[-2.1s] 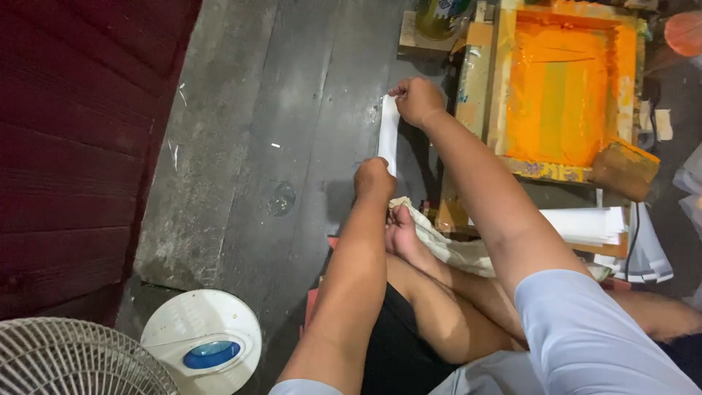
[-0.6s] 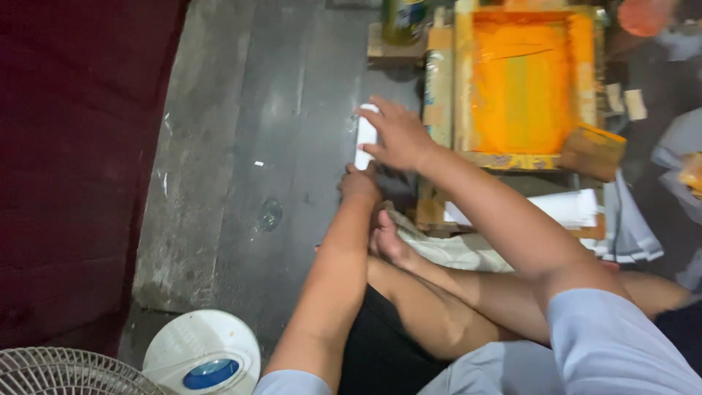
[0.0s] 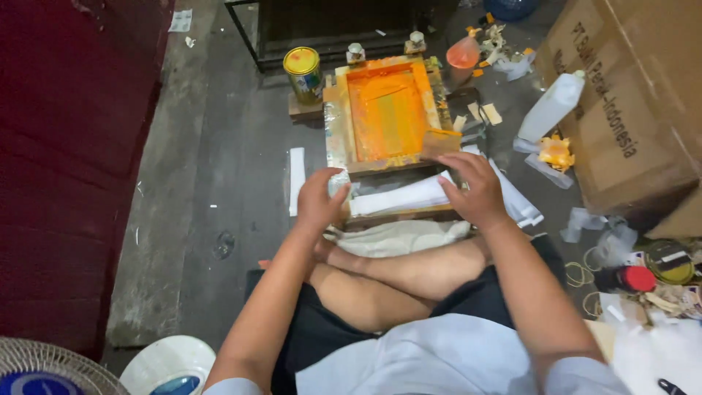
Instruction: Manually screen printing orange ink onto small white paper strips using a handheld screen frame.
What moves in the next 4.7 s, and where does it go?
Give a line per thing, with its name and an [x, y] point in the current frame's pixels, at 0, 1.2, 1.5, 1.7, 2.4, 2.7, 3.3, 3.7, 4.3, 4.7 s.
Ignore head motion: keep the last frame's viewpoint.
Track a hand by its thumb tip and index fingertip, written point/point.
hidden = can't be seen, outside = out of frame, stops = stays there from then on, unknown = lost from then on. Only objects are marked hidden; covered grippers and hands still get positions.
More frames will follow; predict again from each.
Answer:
single translucent white strip: hidden [416, 187] [418, 186] [417, 183] [405, 135] [390, 123] [367, 142] [365, 142] [352, 134] [352, 137]
left hand: [349, 188]/[342, 172] [373, 207]/[371, 188] [374, 205]/[371, 187] [375, 202]/[372, 183] [358, 139]/[353, 121] [341, 131]/[348, 114] [388, 144]/[385, 123] [370, 130]/[378, 121] [310, 114]/[318, 103] [296, 112]/[306, 100]
right hand: [438, 178]/[437, 159] [463, 179]/[459, 165] [468, 176]/[462, 171] [470, 172]/[465, 168] [455, 119]/[455, 116] [446, 120]/[447, 117] [391, 149]/[395, 146] [391, 154]/[396, 151] [401, 147]/[405, 146] [401, 151]/[404, 148]

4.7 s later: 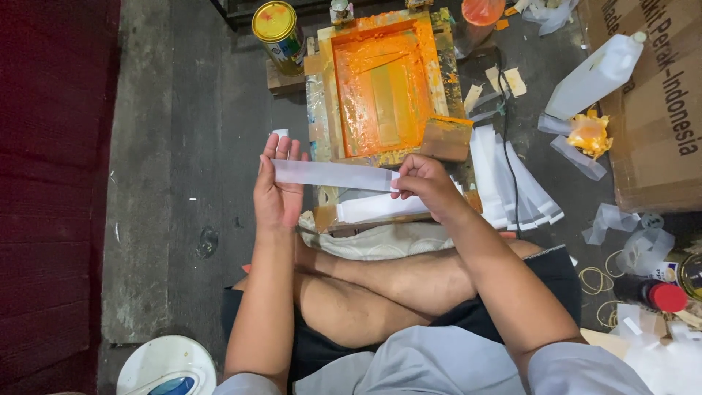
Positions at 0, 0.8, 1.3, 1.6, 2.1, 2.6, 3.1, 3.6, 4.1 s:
single translucent white strip: [333, 174] [329, 200] [362, 204] [386, 165] [403, 159] [411, 165] [408, 166] [379, 180] [375, 192]
left hand: [261, 156]/[273, 135] [259, 161]/[294, 135] [330, 165]/[356, 151] [380, 199]/[380, 172] [378, 203]/[379, 201] [377, 204]/[376, 203] [374, 202]/[375, 196] [360, 200]/[361, 193] [354, 210]/[355, 202]
right hand: [394, 183]/[397, 178] [373, 231]/[366, 221] [368, 213]/[365, 210] [381, 179]/[379, 172] [400, 159]/[402, 151] [447, 128]/[450, 124] [449, 127]/[450, 122] [428, 171]/[425, 128] [431, 162]/[435, 136]

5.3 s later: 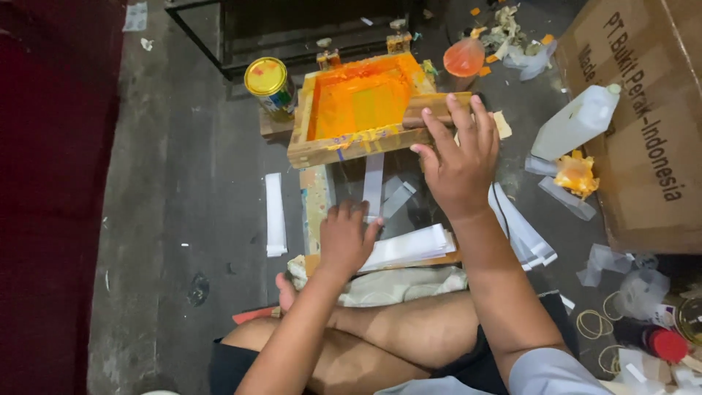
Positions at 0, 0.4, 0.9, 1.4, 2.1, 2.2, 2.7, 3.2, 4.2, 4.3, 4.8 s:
single translucent white strip: [374, 180] [374, 175] [374, 175] [372, 176] [372, 175] [371, 175] [362, 192] [362, 192] [362, 192] [362, 192] hidden
wooden screen frame with orange ink: [365, 105] [364, 106] [364, 106] [362, 105] [363, 105] [363, 105] [363, 107] [362, 111] [368, 126] [367, 128] [370, 135]
wooden squeegee: [438, 111] [438, 111] [437, 112] [435, 113] [435, 113] [435, 113] [434, 118] [433, 124] [430, 164] [429, 167] [429, 178]
left hand: [382, 222]/[366, 203] [389, 228]/[376, 199] [388, 226]/[377, 200] [388, 226]/[377, 199] [389, 227]/[377, 203] [389, 227]/[378, 202] [365, 202]/[344, 174] [330, 189]/[293, 164] [349, 201]/[311, 168] [351, 203]/[312, 170] [354, 217]/[316, 175]
right hand: [410, 142]/[421, 112] [409, 143]/[420, 114] [411, 143]/[419, 115] [409, 145]/[421, 116] [411, 145]/[421, 117] [411, 145]/[422, 116] [413, 148]/[422, 120] [414, 153]/[422, 123] [420, 196]/[410, 147] [420, 198]/[408, 150] [418, 208]/[400, 165]

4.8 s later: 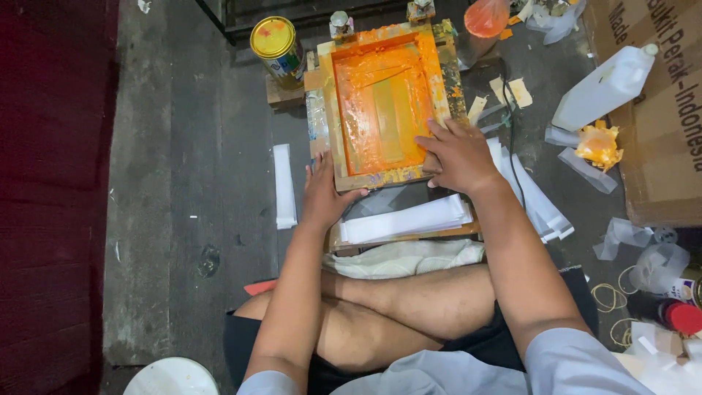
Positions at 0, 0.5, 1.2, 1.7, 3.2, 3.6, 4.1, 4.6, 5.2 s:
wooden squeegee: [448, 151] [451, 142] [381, 102] [391, 161] [388, 132] [380, 107] [388, 157] [382, 106] [386, 126]
right hand: [433, 183]/[415, 139] [456, 157]/[431, 138] [380, 110]/[356, 87] [393, 171]/[379, 163] [380, 136]/[382, 134] [368, 113]/[355, 86] [382, 167]/[373, 150] [370, 113]/[368, 101] [378, 136]/[364, 111]

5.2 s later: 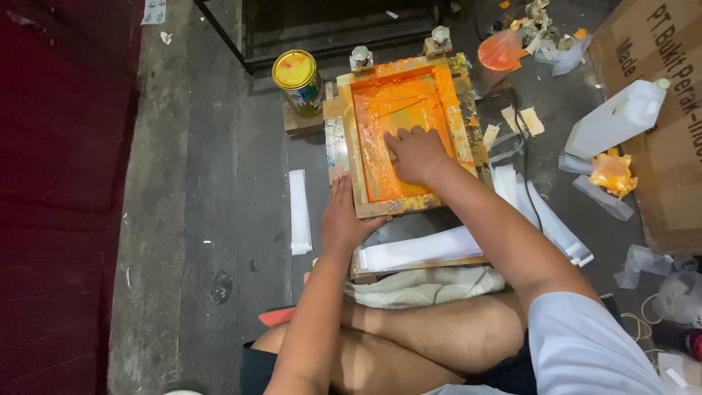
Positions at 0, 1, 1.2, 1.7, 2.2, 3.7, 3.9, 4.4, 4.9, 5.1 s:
single translucent white strip: hidden hidden hidden hidden hidden hidden hidden [454, 224] [454, 224] [453, 200]
wooden screen frame with orange ink: [405, 136] [405, 136] [405, 136] [405, 136] [405, 136] [405, 136] [410, 133] [409, 126] [413, 113] [416, 112]
wooden squeegee: [409, 151] [409, 128] [408, 144] [422, 173] [412, 132] [486, 184] [492, 180] [503, 175] [520, 146] [525, 144]
left hand: [389, 219]/[348, 173] [389, 219]/[348, 174] [389, 220]/[348, 173] [388, 220]/[347, 172] [389, 220]/[347, 172] [386, 218]/[351, 174] [387, 215]/[352, 177] [387, 217]/[347, 180] [413, 225]/[403, 202] [420, 216]/[416, 190]
right hand: [401, 161]/[388, 136] [399, 140]/[384, 118] [399, 154]/[384, 133] [414, 178]/[406, 174] [400, 143]/[390, 120] [457, 199]/[439, 175] [452, 209]/[444, 176] [457, 196]/[458, 170] [463, 164]/[498, 130] [466, 163]/[508, 125]

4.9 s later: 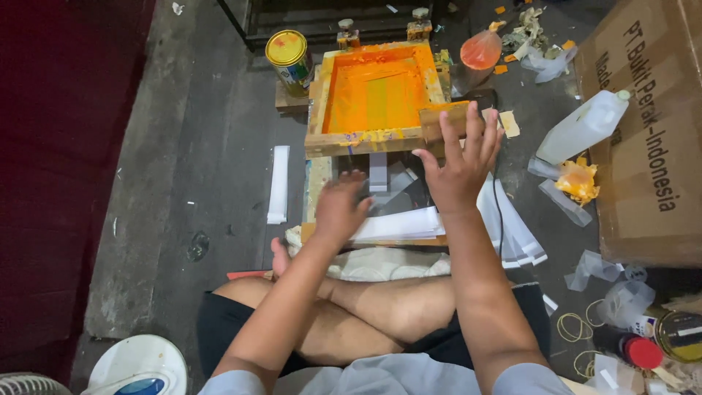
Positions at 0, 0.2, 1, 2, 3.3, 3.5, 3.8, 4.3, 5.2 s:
single translucent white strip: [377, 170] [382, 163] [387, 196] [330, 171] [319, 168] [322, 167] [323, 165] [325, 163] [329, 161]
wooden screen frame with orange ink: [375, 97] [377, 95] [381, 104] [366, 115] stops
wooden squeegee: [446, 122] [451, 121] [454, 136] [417, 162] stops
left hand: [371, 202]/[365, 181] [381, 196]/[380, 173] [323, 209]/[333, 203] [308, 196]/[303, 190] [301, 190]/[297, 183] [301, 189]/[297, 182] [303, 187]/[298, 179] [305, 186]/[300, 180] [301, 191]/[303, 181]
right hand: [415, 146]/[441, 113] [418, 145]/[449, 110] [417, 160]/[436, 128] [359, 210]/[381, 182] [384, 156]/[385, 160] [394, 153]/[392, 153] [394, 155]/[393, 150] [395, 154]/[395, 149] [405, 155]/[402, 150]

